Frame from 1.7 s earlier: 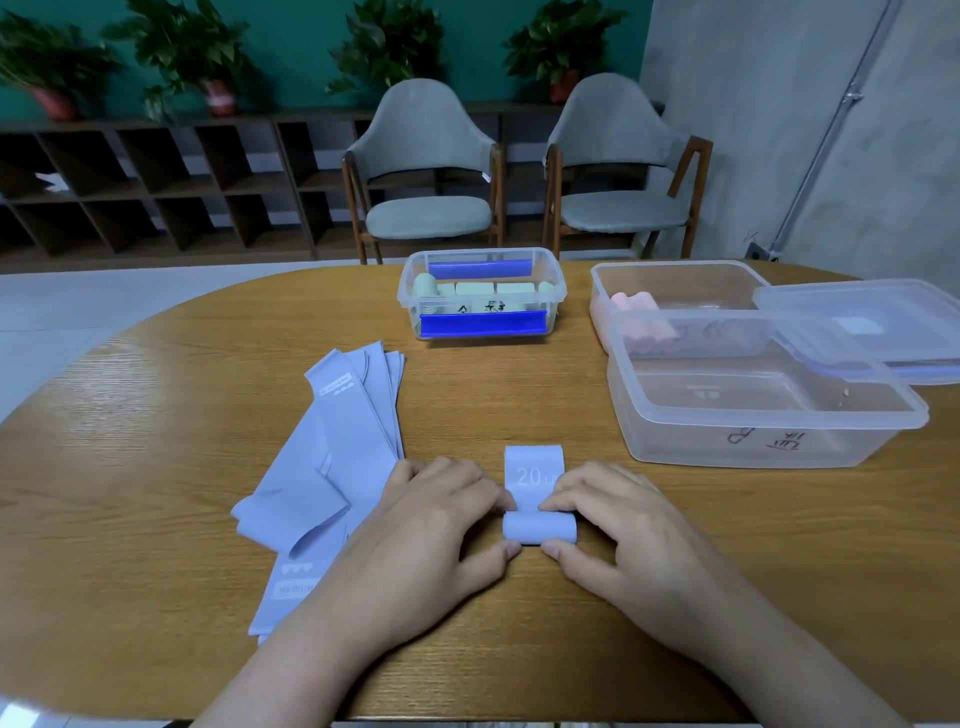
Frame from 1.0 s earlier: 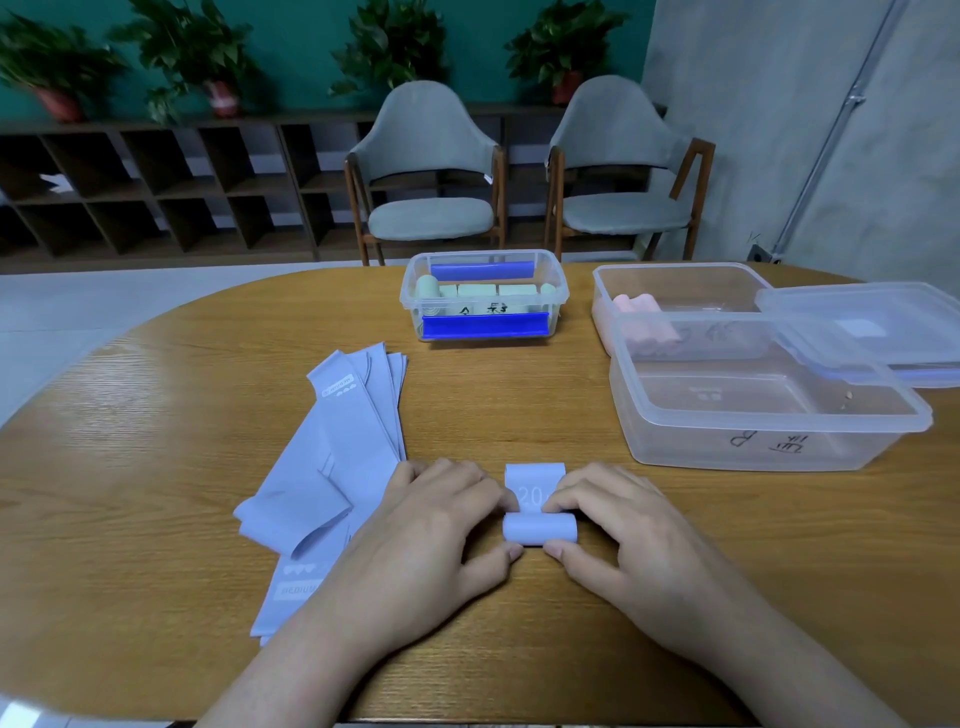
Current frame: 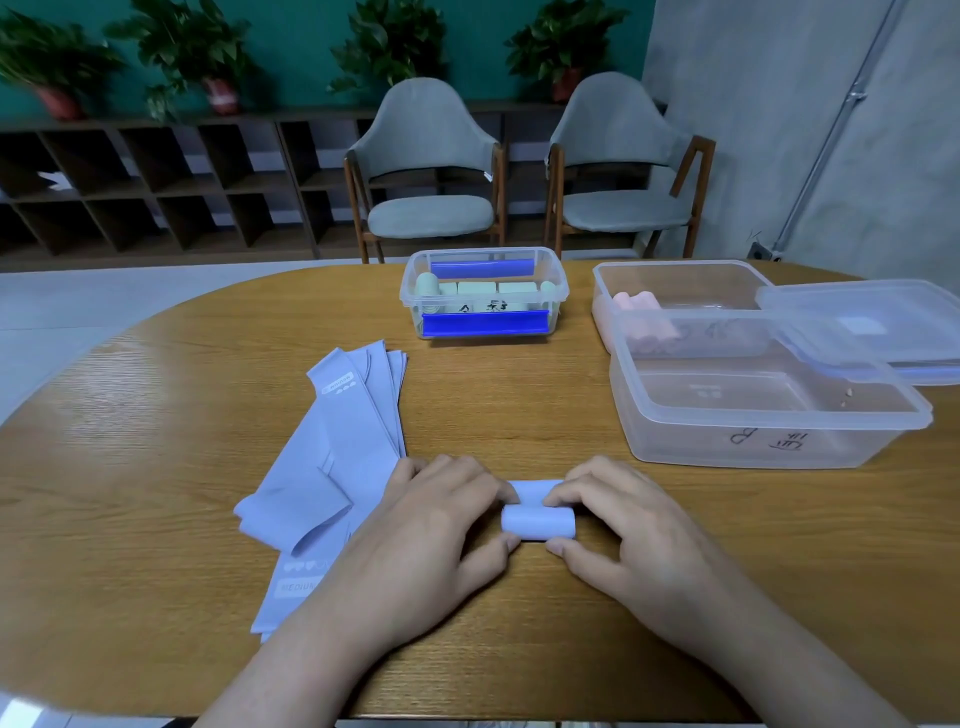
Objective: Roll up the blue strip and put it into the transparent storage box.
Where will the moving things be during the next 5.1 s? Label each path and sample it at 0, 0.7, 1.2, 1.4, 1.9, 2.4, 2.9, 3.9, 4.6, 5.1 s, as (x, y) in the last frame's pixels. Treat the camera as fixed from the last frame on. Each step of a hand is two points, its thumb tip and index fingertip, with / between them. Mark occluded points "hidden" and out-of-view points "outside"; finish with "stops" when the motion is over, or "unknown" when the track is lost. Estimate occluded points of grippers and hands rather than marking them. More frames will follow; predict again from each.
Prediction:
blue resistance band strip: (537, 519) (537, 502) (538, 483) (540, 481) (595, 473) (699, 363) (659, 423) (660, 442) stops
blue resistance band strip: (362, 449) (362, 449) (362, 449) (362, 449) (362, 449) (362, 449) (362, 449) (362, 449) (362, 449) (375, 469)
left hand: (522, 531)/(520, 505) (519, 517)/(529, 485) (532, 496)/(520, 465) (525, 481)/(524, 459) (579, 454)/(600, 435) (626, 435)/(609, 380) (641, 456)/(646, 426) (649, 451)/(641, 422) (397, 349)/(422, 381) (303, 378)/(307, 358)
right hand: (551, 545)/(544, 518) (554, 521)/(537, 485) (552, 509)/(535, 450) (552, 509)/(540, 460) (601, 479)/(585, 455) (699, 370)/(705, 360) (667, 404)/(666, 368) (666, 410)/(683, 414) (465, 422)/(459, 437) (411, 516)/(397, 493)

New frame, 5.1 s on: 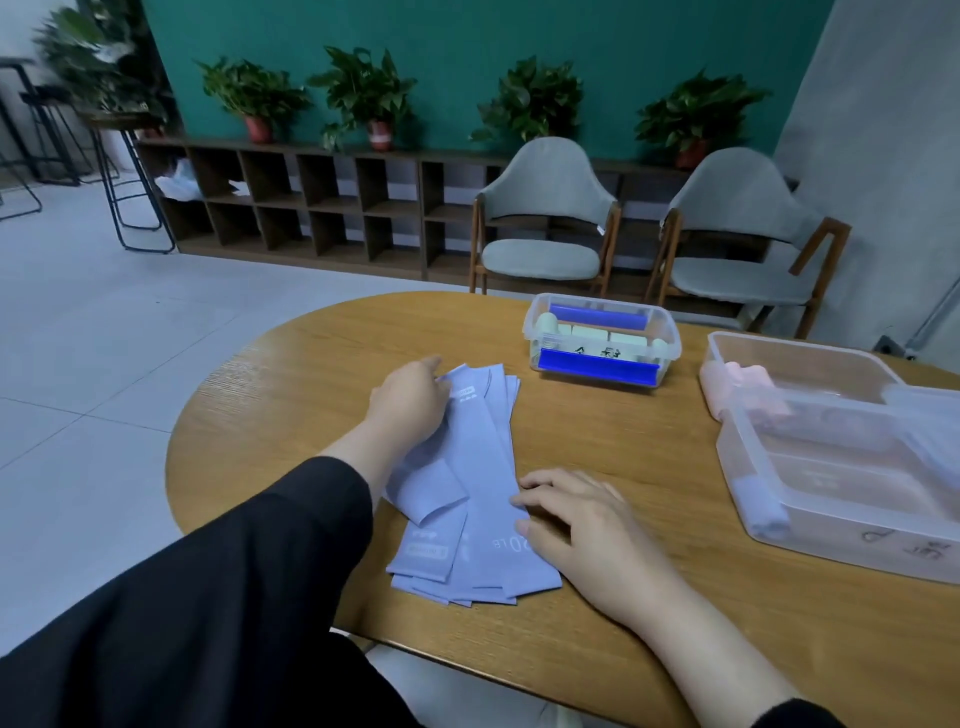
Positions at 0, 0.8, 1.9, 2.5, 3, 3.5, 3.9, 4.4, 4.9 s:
blue resistance band strip: (483, 473) (536, 432) (622, 506) (609, 483) (616, 493) (635, 496) stops
left hand: (437, 383)/(440, 367) (589, 361)/(582, 355) (606, 454)/(601, 458) (577, 462)/(573, 442) (584, 462)/(582, 427) (618, 486)/(616, 480) (595, 617)/(593, 603) (601, 597)/(598, 592) (604, 586)/(591, 591)
right hand: (520, 518)/(508, 496) (595, 391)/(604, 355) (675, 546)/(672, 530) (675, 542)/(662, 534) (666, 541)/(649, 524) (664, 549)/(650, 537) (634, 631)/(640, 627) (633, 611)/(632, 614) (632, 602)/(630, 608)

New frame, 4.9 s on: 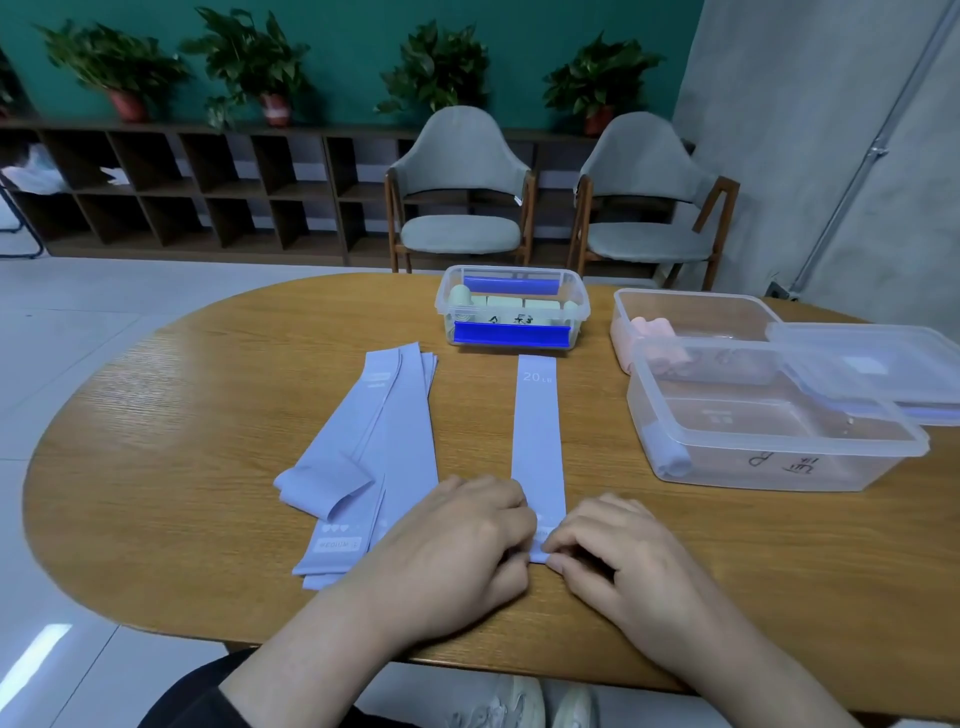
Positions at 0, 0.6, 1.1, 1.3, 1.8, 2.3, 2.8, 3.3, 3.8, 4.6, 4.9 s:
blue resistance band strip: (537, 455) (536, 459) (538, 457) (539, 459) (540, 461) (538, 463) (539, 461) (542, 467) (540, 471) (540, 476) (542, 480)
left hand: (521, 548)/(509, 556) (518, 556)/(511, 547) (518, 530)/(505, 543) (521, 541)/(517, 536) (524, 536)/(522, 528) (520, 528)/(518, 530) (523, 534)/(521, 520) stops
right hand: (549, 559)/(549, 565) (551, 556)/(543, 551) (551, 545)/(543, 543) (552, 542)/(542, 540) (553, 541)/(544, 532) (555, 531)/(549, 534) (556, 525)/(546, 525) (551, 541)/(545, 526) (552, 535)/(548, 522) (556, 530)/(546, 525) (553, 540)/(552, 530)

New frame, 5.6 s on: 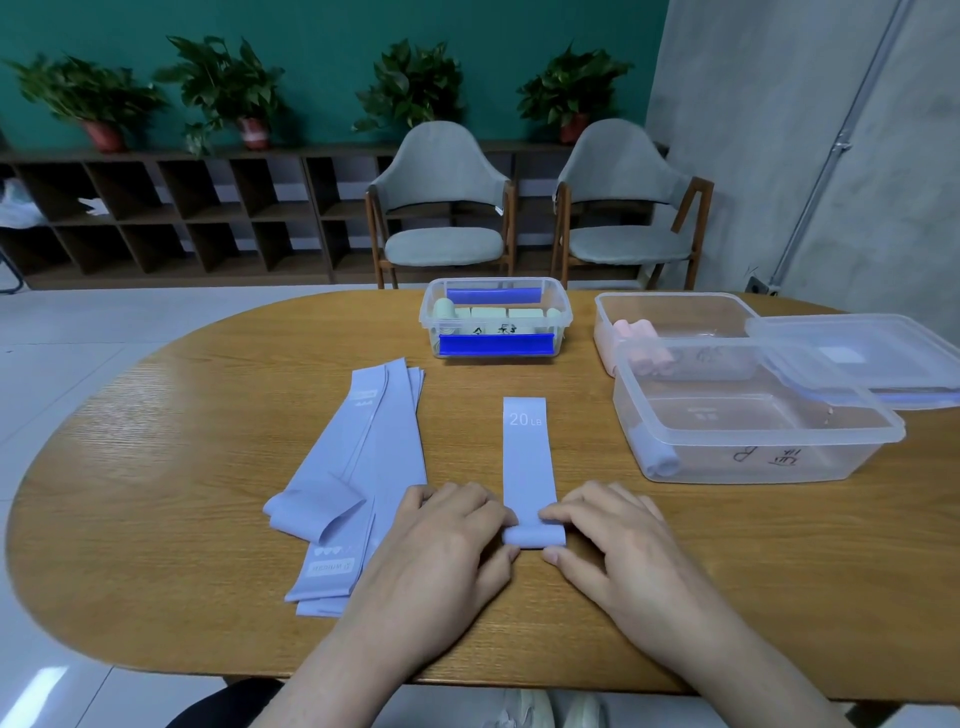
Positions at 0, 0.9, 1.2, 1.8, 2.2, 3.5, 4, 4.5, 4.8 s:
blue resistance band strip: (530, 494) (529, 500) (529, 504) (533, 507) (533, 510) (535, 515) (532, 518) stops

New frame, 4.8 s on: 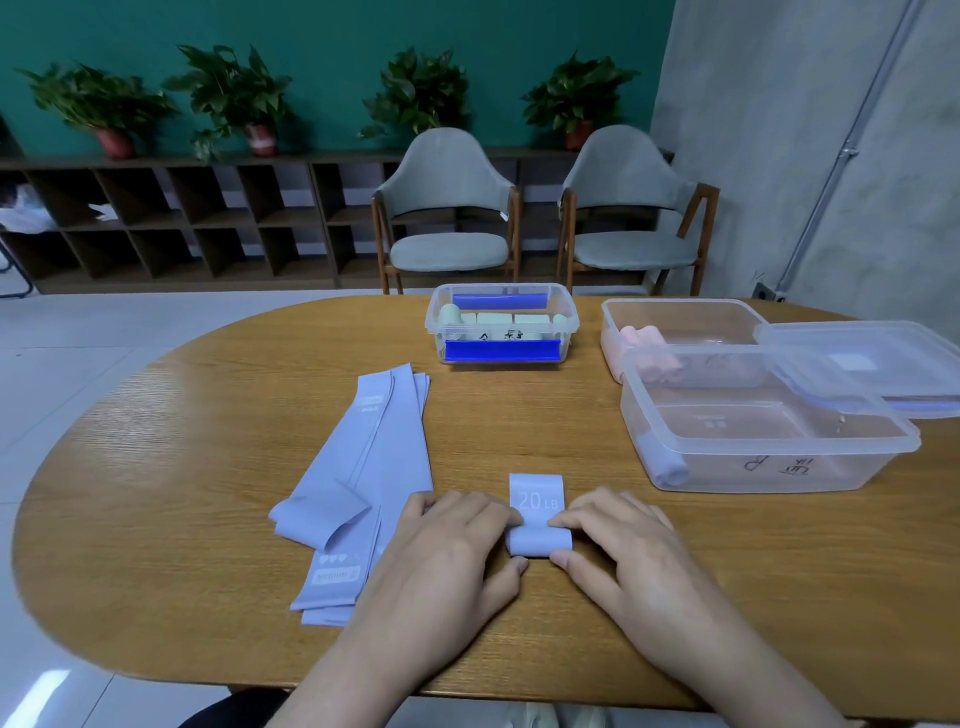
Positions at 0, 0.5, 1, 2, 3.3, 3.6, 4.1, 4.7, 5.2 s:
blue resistance band strip: (538, 531) (539, 534) (538, 536) (533, 516) (566, 495) (596, 480) (714, 362) (656, 404) (652, 420)
left hand: (525, 557)/(522, 530) (523, 553)/(523, 531) (522, 556)/(523, 525) (516, 509)/(529, 487) (556, 484)/(577, 455) (585, 465)/(603, 445) (599, 384)/(610, 379) (637, 406)/(635, 377) (650, 409)/(648, 382)
right hand: (556, 554)/(545, 533) (555, 560)/(546, 530) (556, 560)/(546, 533) (554, 507)/(545, 511) (577, 512)/(574, 479) (608, 480)/(595, 459) (718, 362)/(727, 378) (663, 377)/(645, 350) (649, 412)/(649, 415)

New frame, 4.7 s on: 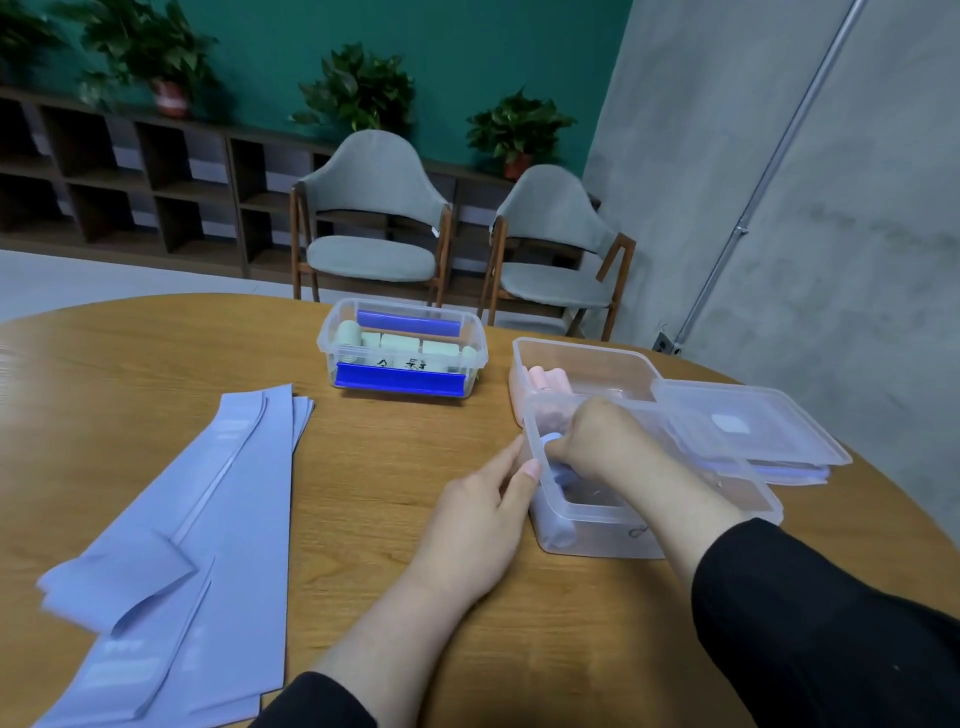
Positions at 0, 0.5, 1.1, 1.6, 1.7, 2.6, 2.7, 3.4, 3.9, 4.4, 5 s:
blue resistance band strip: (127, 552) (127, 552) (127, 552) (127, 552) (127, 552) (121, 560) (122, 550) (234, 450) (432, 455) (443, 574) (428, 560)
left hand: (530, 460)/(533, 427) (543, 467)/(546, 433) (539, 461)/(547, 431) (410, 394)/(429, 414) (304, 390)/(322, 409) (77, 522)/(87, 520) (52, 541)/(61, 534) (169, 309)/(235, 329) (388, 232)/(415, 239) (413, 514)/(420, 491) (415, 705)/(400, 685)
right hand: (561, 431)/(547, 398) (544, 465)/(545, 467) (558, 462)/(554, 468) (470, 372)/(474, 421) (395, 420)/(394, 458) (161, 556)/(142, 555) (168, 526)/(152, 521) (236, 444)/(236, 378) (428, 473)/(418, 464) (449, 548)/(457, 501) (423, 712)/(443, 699)

